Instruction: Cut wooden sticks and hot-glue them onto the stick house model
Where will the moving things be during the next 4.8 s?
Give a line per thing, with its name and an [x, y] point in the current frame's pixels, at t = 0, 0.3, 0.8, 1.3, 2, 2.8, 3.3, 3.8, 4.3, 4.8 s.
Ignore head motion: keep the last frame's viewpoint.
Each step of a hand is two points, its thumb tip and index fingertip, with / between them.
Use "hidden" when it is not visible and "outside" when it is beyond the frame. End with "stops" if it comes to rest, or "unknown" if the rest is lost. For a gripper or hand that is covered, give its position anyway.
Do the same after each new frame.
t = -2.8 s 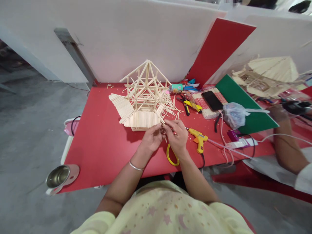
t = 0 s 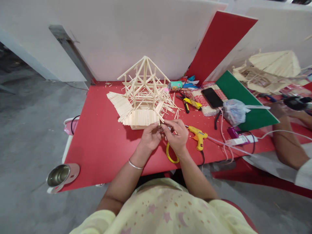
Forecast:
scissors with yellow and red handles: [169, 144] [169, 144] [169, 144] [169, 144] [169, 144] [169, 144] [174, 141] [187, 143] [190, 149] [197, 141]
short wooden stick piece: [160, 122] [160, 122] [160, 123] [160, 123] [160, 123] [164, 124] [167, 127] [170, 130] [170, 128] [171, 126]
left hand: [159, 123]/[160, 122] [159, 123]/[160, 122] [159, 123]/[162, 122] [158, 123]/[161, 122] [159, 123]/[159, 123] [166, 127]/[165, 126] [170, 129]/[165, 129] [173, 132]/[169, 132] [172, 132]/[171, 131] [174, 128]/[173, 128]
right hand: [164, 126]/[164, 121] [164, 127]/[164, 121] [169, 127]/[166, 122] [166, 128]/[166, 123] [164, 125]/[163, 121] [167, 130]/[165, 127] [175, 149]/[176, 140] [181, 150]/[187, 138] [182, 150]/[184, 143] [180, 140]/[185, 133]

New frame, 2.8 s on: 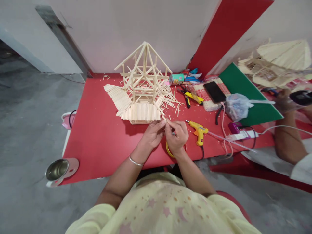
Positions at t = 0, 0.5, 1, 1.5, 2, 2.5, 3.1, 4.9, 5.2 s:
scissors with yellow and red handles: [167, 144] [174, 136] [188, 138] [190, 145] [197, 136] [196, 128] [201, 133] [188, 128] [186, 128]
short wooden stick piece: [164, 119] [168, 122] [171, 124] [171, 123] [172, 121] [173, 124] [175, 123] [177, 120] [176, 120]
left hand: [166, 122]/[165, 120] [171, 124]/[165, 124] [174, 127]/[169, 126] [173, 126]/[171, 126] [174, 123]/[173, 123] [174, 127]/[173, 125] [178, 122]/[174, 129] [182, 117]/[179, 122] [180, 118]/[178, 122]
right hand: [167, 124]/[166, 122] [175, 144]/[176, 135] [181, 145]/[187, 133] [182, 145]/[185, 138] [180, 135]/[186, 128] [178, 127]/[180, 122] [181, 133]/[187, 124] [186, 132]/[185, 121] [184, 130]/[185, 121]

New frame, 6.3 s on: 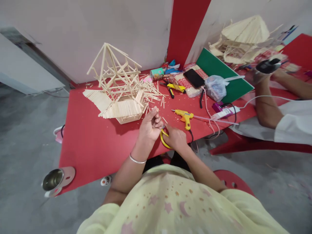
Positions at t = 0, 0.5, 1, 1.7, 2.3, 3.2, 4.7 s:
yellow hot glue gun: [185, 117] [185, 117] [185, 116] [172, 106] [165, 104] [163, 103] [163, 102]
short wooden stick piece: [156, 109] [153, 112] [152, 113] [146, 113] [145, 112] stops
left hand: [159, 107]/[156, 113] [154, 111]/[151, 117] [154, 114]/[151, 115] [149, 113]/[149, 116] [147, 112]/[147, 115] [146, 109]/[146, 115] [145, 108]/[147, 115]
right hand: [164, 132]/[166, 125] [157, 115]/[156, 113] [182, 121]/[186, 116] [171, 116]/[175, 116] [165, 116]/[169, 114] [164, 114]/[167, 113] [164, 112]/[167, 111]

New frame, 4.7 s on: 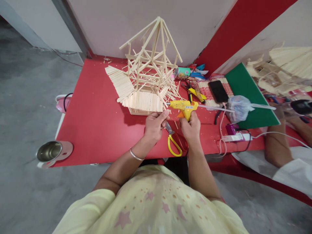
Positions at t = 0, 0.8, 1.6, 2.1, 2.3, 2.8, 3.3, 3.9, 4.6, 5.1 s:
yellow hot glue gun: [185, 107] [185, 107] [185, 107] [198, 118] [199, 128] [196, 128] stops
left hand: [170, 110]/[166, 116] [170, 109]/[167, 116] [170, 110]/[167, 116] [170, 109]/[167, 115] [170, 109]/[168, 114] [169, 108]/[167, 113] [155, 104]/[160, 114] stops
right hand: [182, 118]/[186, 118] [182, 118]/[186, 118] [182, 119]/[186, 118] [192, 128]/[196, 130] [194, 134]/[196, 136] [190, 126]/[189, 122] [166, 113]/[166, 109] [167, 114]/[165, 109] [169, 111]/[167, 109] [168, 110]/[167, 106]

